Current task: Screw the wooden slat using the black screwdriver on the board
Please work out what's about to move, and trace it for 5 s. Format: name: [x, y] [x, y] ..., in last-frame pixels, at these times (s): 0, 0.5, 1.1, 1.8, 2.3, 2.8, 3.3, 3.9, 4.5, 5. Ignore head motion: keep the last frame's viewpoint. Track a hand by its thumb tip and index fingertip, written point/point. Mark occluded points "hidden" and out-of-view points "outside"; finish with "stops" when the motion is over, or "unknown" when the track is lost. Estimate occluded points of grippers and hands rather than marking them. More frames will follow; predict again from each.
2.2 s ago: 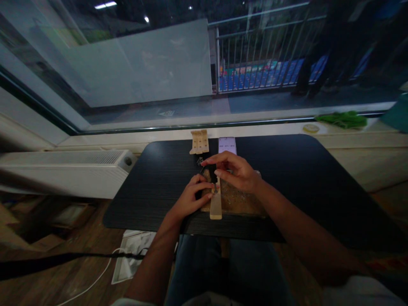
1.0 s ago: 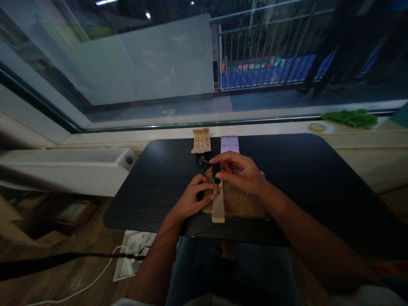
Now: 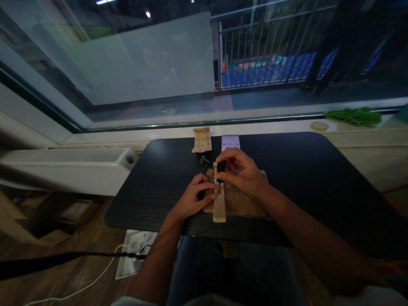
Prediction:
right hand: [213, 175]/[216, 162] [218, 173]/[208, 164] [215, 176]/[207, 163] [212, 180]/[211, 160] [211, 180]/[209, 166] [218, 174]/[209, 164] [215, 176]/[210, 163] [213, 178]/[211, 161] [213, 179]/[213, 161] [215, 177]/[208, 165]

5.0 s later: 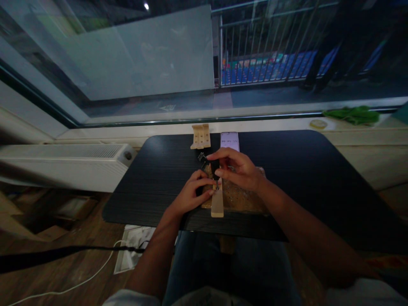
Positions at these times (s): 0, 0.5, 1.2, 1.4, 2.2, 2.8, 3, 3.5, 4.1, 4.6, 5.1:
right hand: [213, 172]/[206, 160] [216, 169]/[208, 159] [212, 171]/[211, 156] [211, 172]/[212, 156] [211, 171]/[212, 159] [215, 173]/[205, 160] [214, 174]/[206, 161] [211, 174]/[211, 159] [211, 175]/[216, 158] [210, 173]/[212, 161] [217, 172]/[207, 162]

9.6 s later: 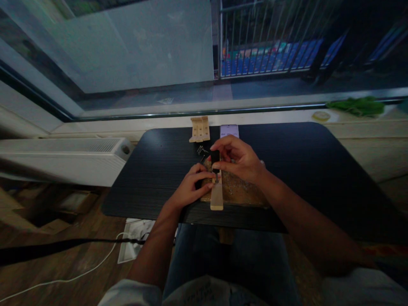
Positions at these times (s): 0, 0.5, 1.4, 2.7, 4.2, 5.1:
right hand: [210, 167]/[210, 150] [209, 168]/[210, 150] [214, 163]/[202, 152] [210, 164]/[208, 148] [211, 167]/[206, 156] [209, 165]/[212, 150]

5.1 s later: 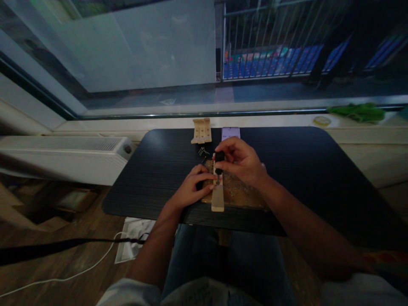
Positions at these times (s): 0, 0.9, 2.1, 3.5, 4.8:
right hand: [212, 166]/[215, 152] [219, 162]/[209, 155] [213, 167]/[217, 152] [211, 170]/[207, 157] [212, 167]/[207, 157]

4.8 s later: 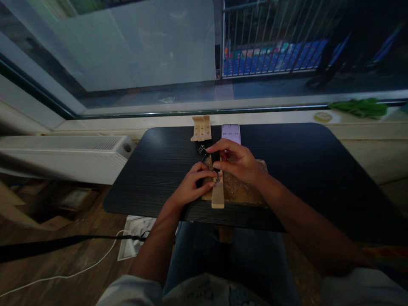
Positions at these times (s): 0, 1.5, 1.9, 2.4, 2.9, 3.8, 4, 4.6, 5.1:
right hand: [212, 164]/[206, 154] [212, 164]/[212, 150] [211, 166]/[213, 150] [211, 164]/[211, 152] [220, 158]/[212, 151] [215, 165]/[216, 147] [214, 167]/[216, 148] [214, 163]/[213, 153] [218, 162]/[208, 151]

